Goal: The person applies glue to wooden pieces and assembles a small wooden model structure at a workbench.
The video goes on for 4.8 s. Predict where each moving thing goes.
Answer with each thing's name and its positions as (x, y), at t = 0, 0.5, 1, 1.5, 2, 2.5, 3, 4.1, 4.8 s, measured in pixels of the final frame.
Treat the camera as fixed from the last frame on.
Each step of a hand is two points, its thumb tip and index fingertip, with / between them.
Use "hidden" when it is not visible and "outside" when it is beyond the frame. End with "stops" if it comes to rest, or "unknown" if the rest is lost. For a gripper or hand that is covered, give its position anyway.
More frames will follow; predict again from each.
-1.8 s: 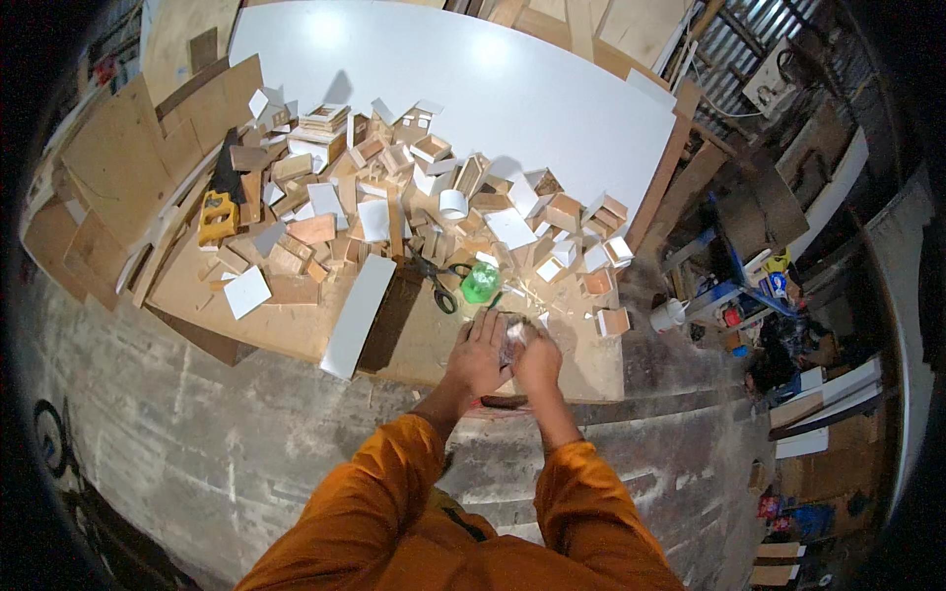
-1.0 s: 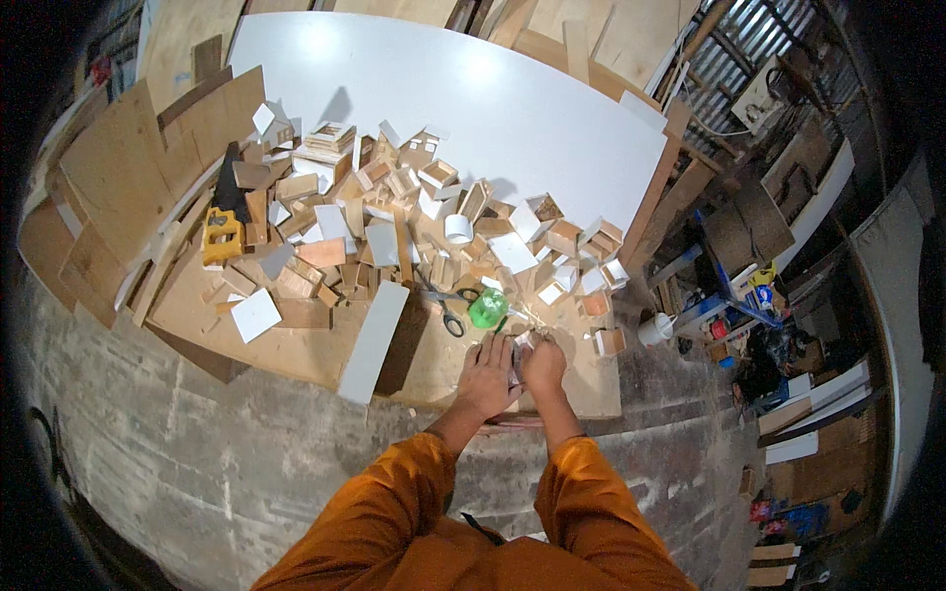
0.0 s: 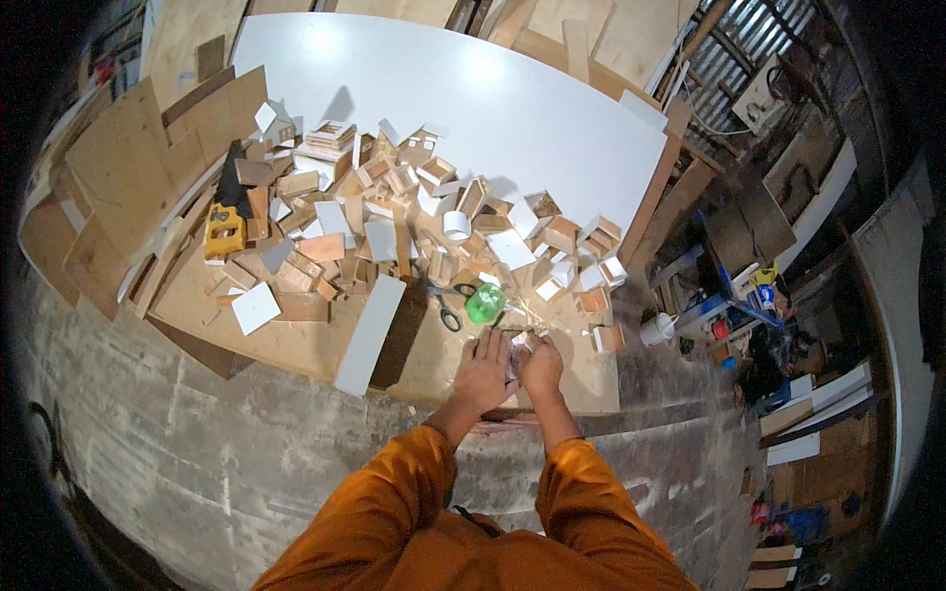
small wooden model piece with a white face: (523, 341) (519, 342) (513, 336) (507, 352) (504, 373) (508, 370) (513, 357) (506, 384) (455, 341)
left hand: (514, 381)/(502, 334) (513, 381)/(501, 335) (514, 381)/(498, 331) (514, 384)/(496, 333) (514, 384)/(494, 335) (513, 382)/(495, 333) (517, 383)/(496, 336) (510, 373)/(512, 346) (468, 351)/(449, 316)
right hand: (525, 349)/(528, 338) (520, 350)/(525, 334) (518, 347)/(519, 330) (506, 359)/(511, 341) (515, 372)/(505, 355) (517, 373)/(513, 351) (521, 371)/(517, 350) (518, 374)/(502, 355) (501, 327)/(513, 282)

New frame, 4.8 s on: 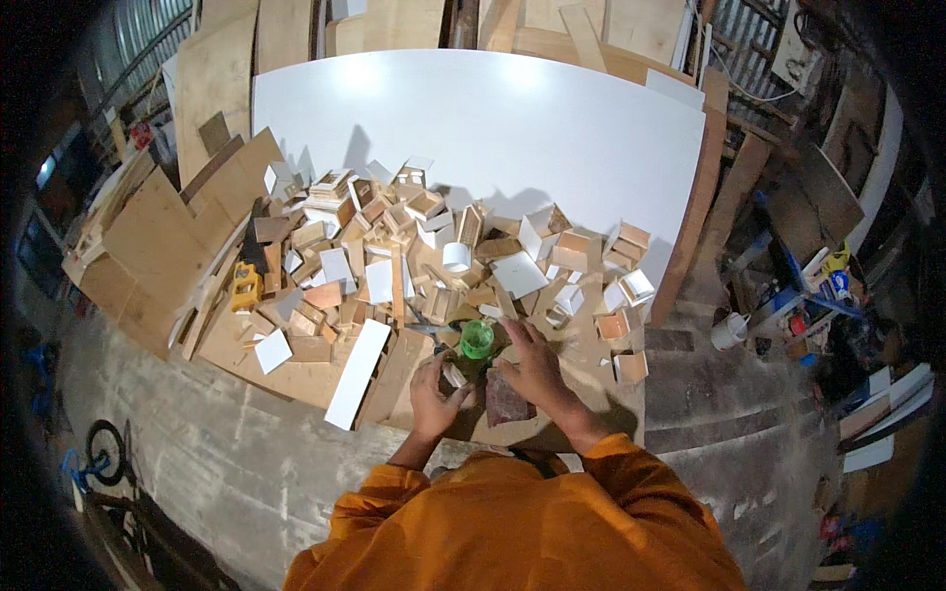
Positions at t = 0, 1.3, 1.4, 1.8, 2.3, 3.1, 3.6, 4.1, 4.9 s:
green plastic glue container: (475, 340) (487, 408) (488, 414) (494, 435) (496, 453) (477, 426) (485, 432) (510, 444) (507, 436)
left hand: (468, 386)/(446, 353) (501, 431)/(501, 384) (500, 441)/(500, 391) (493, 466)/(512, 420) (491, 483)/(520, 441) (477, 467)/(497, 406) (489, 473)/(505, 412) (518, 473)/(526, 422) (514, 463)/(522, 413)
right hand: (499, 363)/(508, 315) (525, 420)/(527, 414) (524, 429)/(526, 424) (532, 447)/(533, 442) (531, 465)/(530, 460) (540, 464)/(505, 420) (536, 470)/(508, 444) (538, 480)/(543, 469) (540, 473)/(539, 459)

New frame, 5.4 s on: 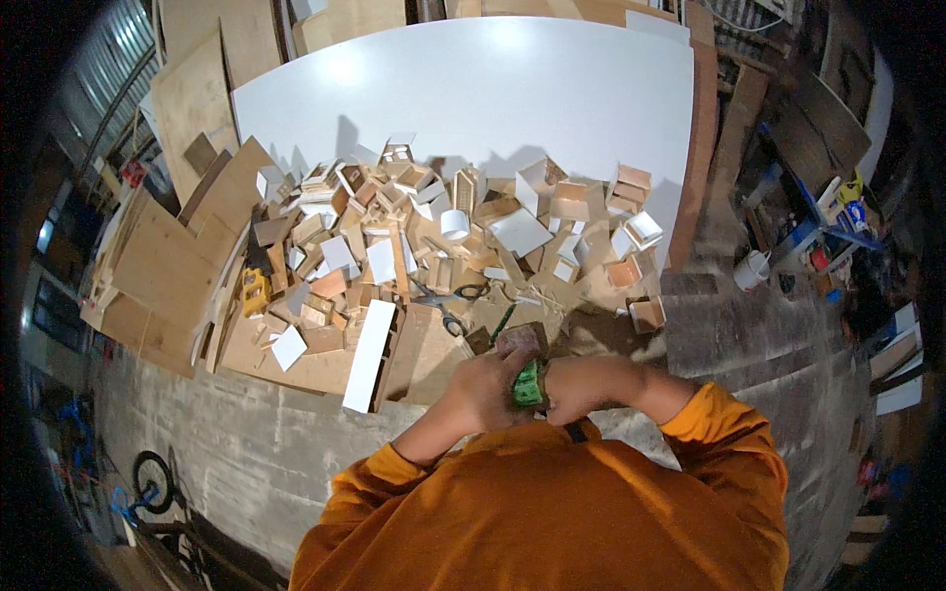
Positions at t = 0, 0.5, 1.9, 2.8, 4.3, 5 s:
green plastic glue container: (528, 384) (522, 389) (505, 388) (508, 366) (497, 302) (497, 302)
left hand: (527, 412)/(529, 354) (522, 418)/(535, 352) (512, 401)/(515, 342) (511, 387)/(519, 319) (481, 362)/(462, 332) (486, 360)/(465, 329)
right hand: (554, 418)/(561, 405) (551, 421)/(551, 406) (537, 420)/(548, 410) (536, 406)/(521, 375) (505, 369)/(487, 337) (508, 375)/(476, 337)

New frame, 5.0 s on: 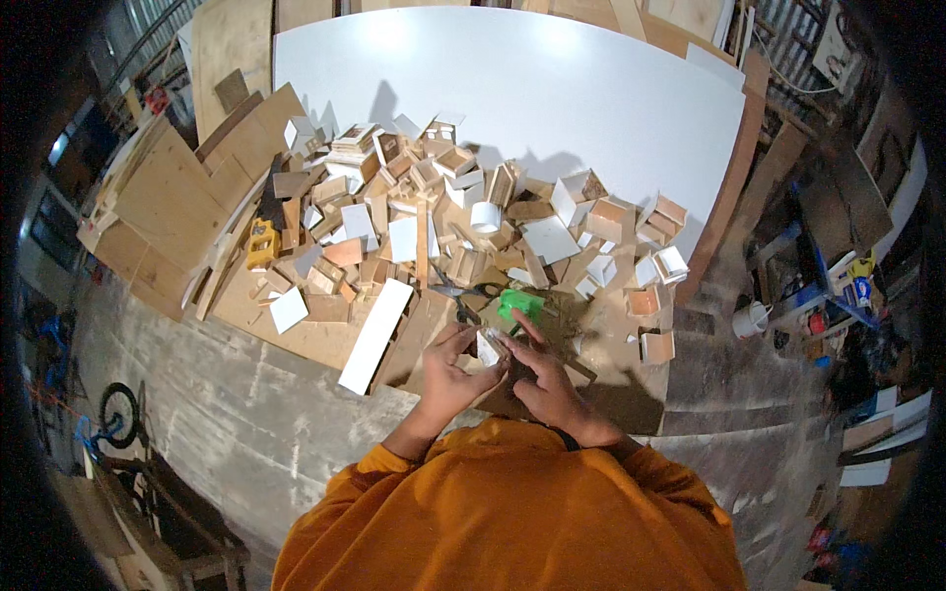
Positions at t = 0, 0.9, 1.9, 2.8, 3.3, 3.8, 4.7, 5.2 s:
green plastic glue container: (520, 306) (520, 306) (520, 306) (540, 317) (522, 341) (527, 379) (517, 367) (526, 392)
small wooden model piece with a white face: (486, 349) (484, 338) (485, 326) hidden hidden hidden hidden hidden
left hand: (500, 364)/(485, 329) (495, 354)/(484, 312) (482, 338)/(487, 316) (535, 336)/(532, 293) (502, 319)/(520, 313) (507, 343)/(522, 347) (489, 338)/(505, 336) (506, 368)/(520, 360)
right hand: (519, 383)/(495, 339) (530, 377)/(500, 338) (546, 365)/(547, 317) (556, 353)/(561, 323) (534, 374)/(536, 391) (517, 419)/(519, 427) (537, 404)/(524, 404) (540, 415)/(528, 423)

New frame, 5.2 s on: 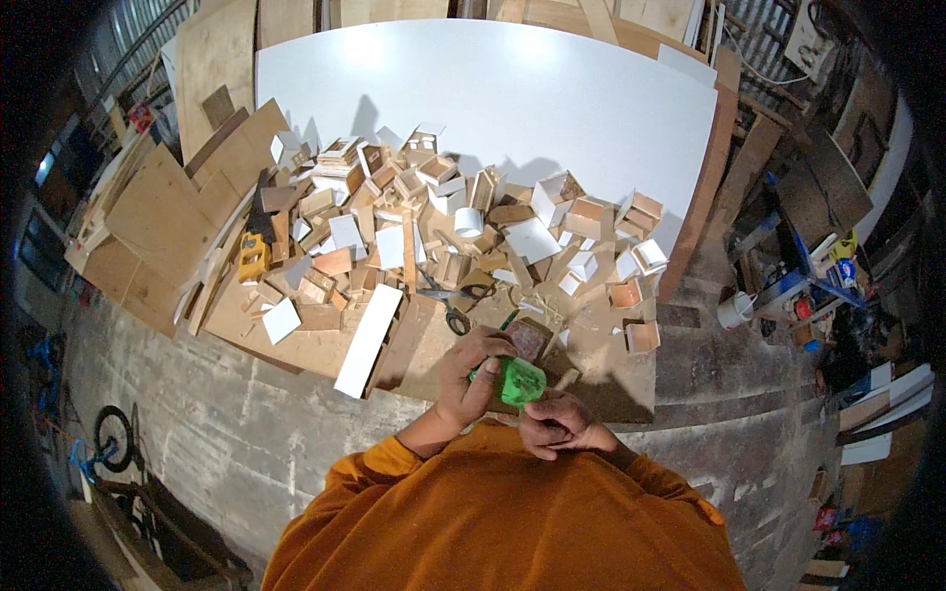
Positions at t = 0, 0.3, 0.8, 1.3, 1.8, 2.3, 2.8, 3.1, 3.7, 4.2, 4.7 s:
green plastic glue container: (517, 381) (523, 388) (524, 368) (525, 370) (488, 352) (520, 379) (522, 386) (526, 393) (529, 388) (498, 332) (531, 307)
left hand: (497, 359)/(509, 352) (501, 362)/(513, 358) (502, 347)/(509, 341) (503, 349)/(509, 343) (454, 324)/(479, 325) (494, 341)/(512, 346) (496, 348)/(509, 349) (504, 356)/(516, 356) (508, 350)/(519, 356) (464, 308)/(485, 309) (429, 329)/(426, 309)
right hand: (532, 404)/(522, 413) (535, 408)/(527, 415) (526, 383)/(535, 392) (522, 388)/(532, 398) (546, 400)/(514, 373) (517, 436)/(511, 439) (504, 437)/(507, 452) (511, 457)/(521, 472) (523, 434)/(528, 438) (526, 373)/(553, 316) (523, 320)/(551, 262)

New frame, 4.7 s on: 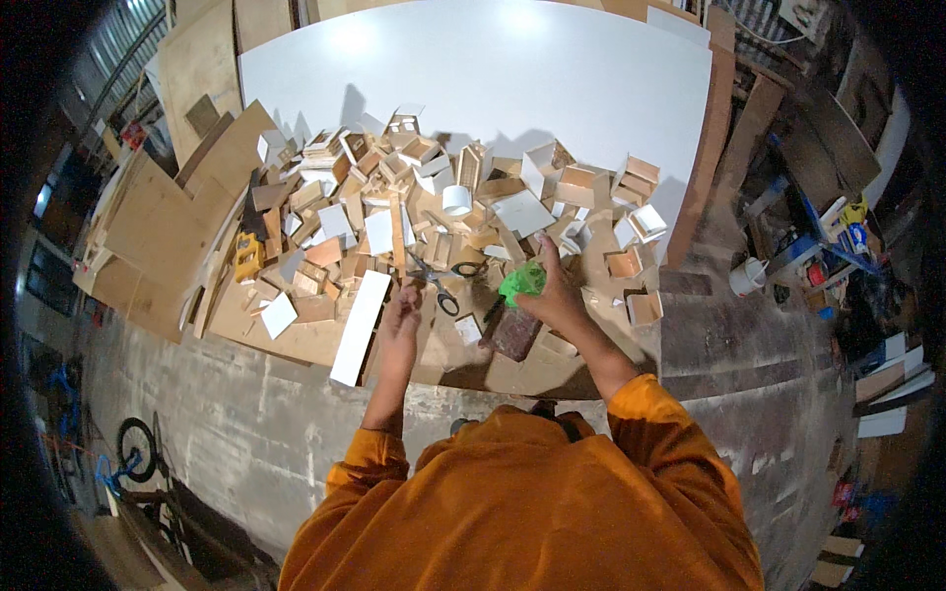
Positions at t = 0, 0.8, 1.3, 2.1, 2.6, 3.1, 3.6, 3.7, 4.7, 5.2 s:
green plastic glue container: (523, 282) (542, 265) stops
small wooden model piece with a white face: (469, 329) (464, 317) (467, 312) (464, 315) (470, 320) (467, 321) (471, 322) (472, 322) (487, 348) (471, 328)
left hand: (421, 312)/(418, 291) (463, 339)/(452, 291) (470, 338)/(465, 292) (475, 342)/(457, 293) (488, 340)/(463, 302) (485, 343)/(460, 302) (487, 350)/(463, 300) (490, 351)/(463, 300) (493, 365)/(475, 324) (477, 359)/(467, 306)
right hand: (518, 297)/(542, 235) (495, 337)/(510, 262) (484, 338)/(501, 256) (506, 360)/(475, 298) (494, 337)/(480, 307) (497, 338)/(486, 332) (498, 339)/(500, 334) (497, 339)/(500, 327) (502, 346)/(505, 333) (516, 358)/(506, 320)

